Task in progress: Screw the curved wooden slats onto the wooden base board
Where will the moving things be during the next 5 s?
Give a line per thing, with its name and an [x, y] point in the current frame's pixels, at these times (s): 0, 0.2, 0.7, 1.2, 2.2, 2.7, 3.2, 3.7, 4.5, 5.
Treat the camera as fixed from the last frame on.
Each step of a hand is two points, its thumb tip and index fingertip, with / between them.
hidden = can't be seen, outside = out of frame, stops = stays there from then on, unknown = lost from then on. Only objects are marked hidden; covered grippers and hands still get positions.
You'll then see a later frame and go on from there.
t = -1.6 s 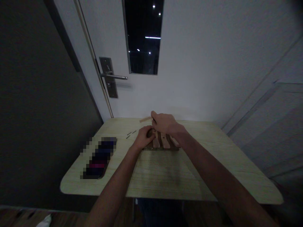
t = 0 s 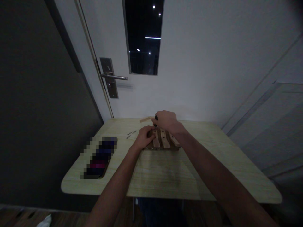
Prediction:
left hand: [154, 135]/[156, 130] [155, 134]/[157, 130] [156, 130]/[157, 130] [155, 130]/[157, 129] [156, 131]/[157, 130] [155, 136]/[156, 127] stops
right hand: [153, 118]/[157, 119] [154, 118]/[158, 119] [153, 118]/[158, 118] [156, 119]/[153, 115] [155, 120]/[153, 117] [156, 115]/[154, 114] [155, 115]/[154, 116] stops

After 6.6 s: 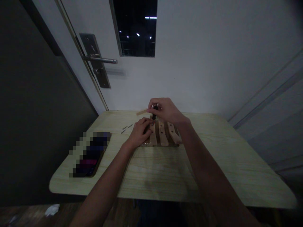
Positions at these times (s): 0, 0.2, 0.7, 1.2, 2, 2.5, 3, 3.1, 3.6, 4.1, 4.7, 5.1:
right hand: [146, 110]/[150, 112] [147, 110]/[146, 112] [146, 111]/[152, 109] [153, 108]/[148, 107] [148, 112]/[154, 110] [149, 109]/[146, 110] [147, 111]/[149, 110] [148, 109]/[147, 108] [150, 111]/[147, 111] [152, 109]/[145, 107] [152, 107]/[147, 107] [146, 113]/[154, 112]

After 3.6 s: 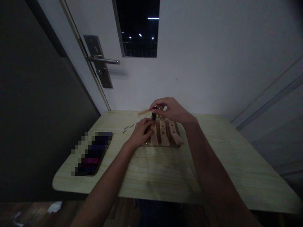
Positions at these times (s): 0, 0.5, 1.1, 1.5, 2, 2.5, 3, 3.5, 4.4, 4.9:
left hand: [153, 130]/[156, 124] [154, 130]/[156, 125] [154, 130]/[156, 125] [154, 131]/[156, 124] [154, 131]/[156, 124] [154, 131]/[156, 124] [154, 126]/[154, 124] stops
right hand: [151, 112]/[149, 111] [153, 109]/[147, 107] [153, 107]/[148, 107] [147, 113]/[155, 112] [153, 110]/[149, 110] [148, 113]/[157, 112] [146, 112]/[158, 112] [150, 114]/[148, 109] stops

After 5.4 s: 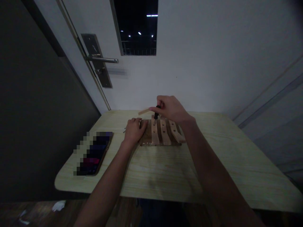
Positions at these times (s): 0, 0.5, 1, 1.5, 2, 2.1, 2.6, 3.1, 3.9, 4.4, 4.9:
wooden base board with curved slats: [160, 132] [160, 132] [155, 126] [153, 120] [150, 119] stops
black-handled screwdriver: [157, 113] [156, 113] [166, 120] [161, 126] [161, 124] [160, 122] [159, 126] [160, 123] [160, 128] [163, 124] [162, 123]
left hand: [146, 121]/[143, 120] [145, 121]/[143, 123] [142, 117]/[140, 116] [154, 126]/[137, 111] [150, 123]/[133, 109] [150, 123]/[133, 109] [151, 124]/[133, 109] stops
right hand: [150, 109]/[158, 109] [150, 109]/[157, 109] [158, 119]/[163, 120] [157, 126]/[158, 124] [159, 126]/[161, 125] [158, 124]/[159, 123] [153, 126]/[159, 127] [160, 127]/[160, 122] [156, 128]/[156, 127] [159, 125]/[163, 125] [161, 127]/[163, 122]

